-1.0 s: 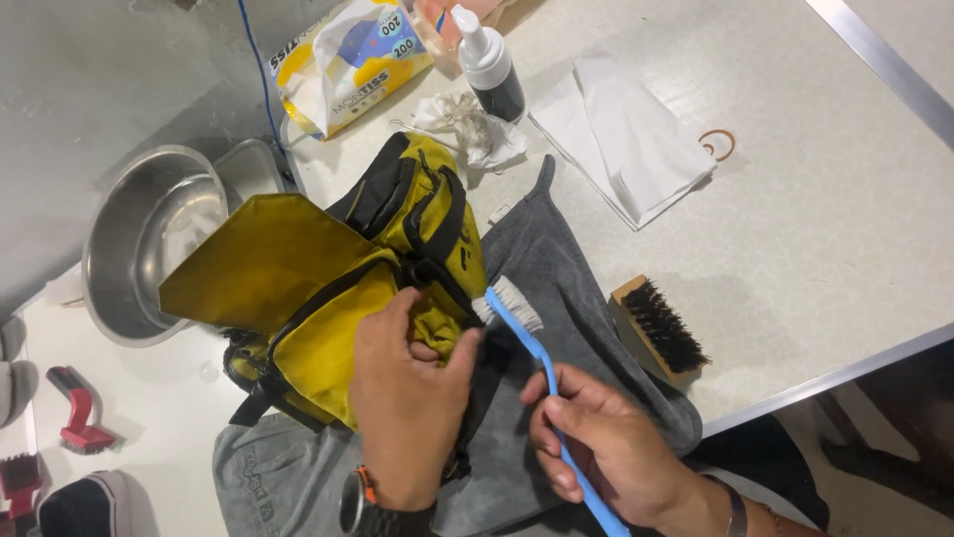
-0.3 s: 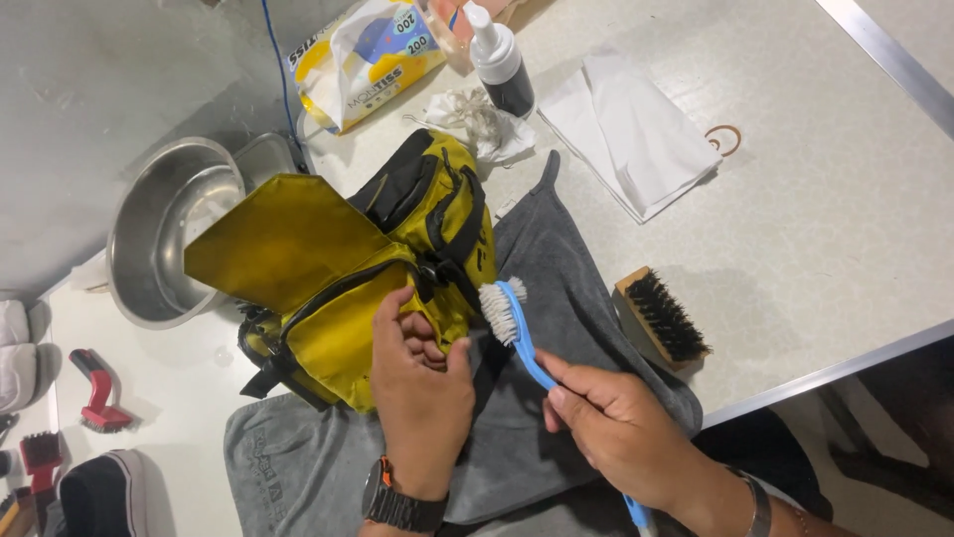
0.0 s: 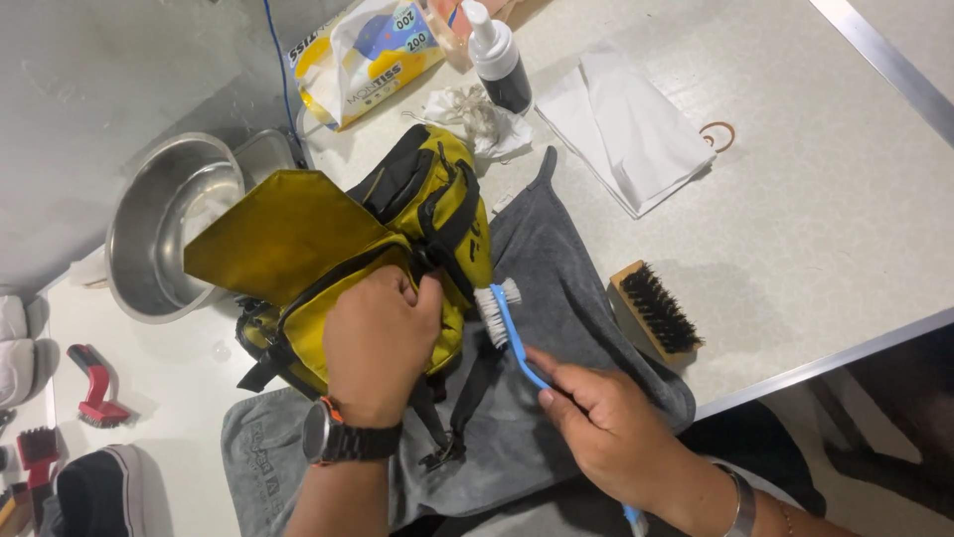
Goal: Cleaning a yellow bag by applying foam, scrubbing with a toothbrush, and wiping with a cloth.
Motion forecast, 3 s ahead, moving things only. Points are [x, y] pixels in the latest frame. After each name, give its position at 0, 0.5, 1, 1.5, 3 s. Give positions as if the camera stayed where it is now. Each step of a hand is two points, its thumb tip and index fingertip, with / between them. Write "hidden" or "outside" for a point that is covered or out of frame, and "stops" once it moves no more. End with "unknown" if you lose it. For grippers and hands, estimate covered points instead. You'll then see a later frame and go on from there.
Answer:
blue brush with white bristles: [555, 395] [484, 309] [494, 300] [498, 288] [521, 327]
left hand: [427, 282]/[402, 320] [410, 274]/[389, 307] [440, 318]/[429, 317] [435, 307]/[433, 305] [401, 271]/[389, 304]
right hand: [542, 395]/[516, 349] [439, 343]/[478, 335] [449, 326]/[478, 313] [451, 303]/[482, 297] [504, 311]/[479, 300]

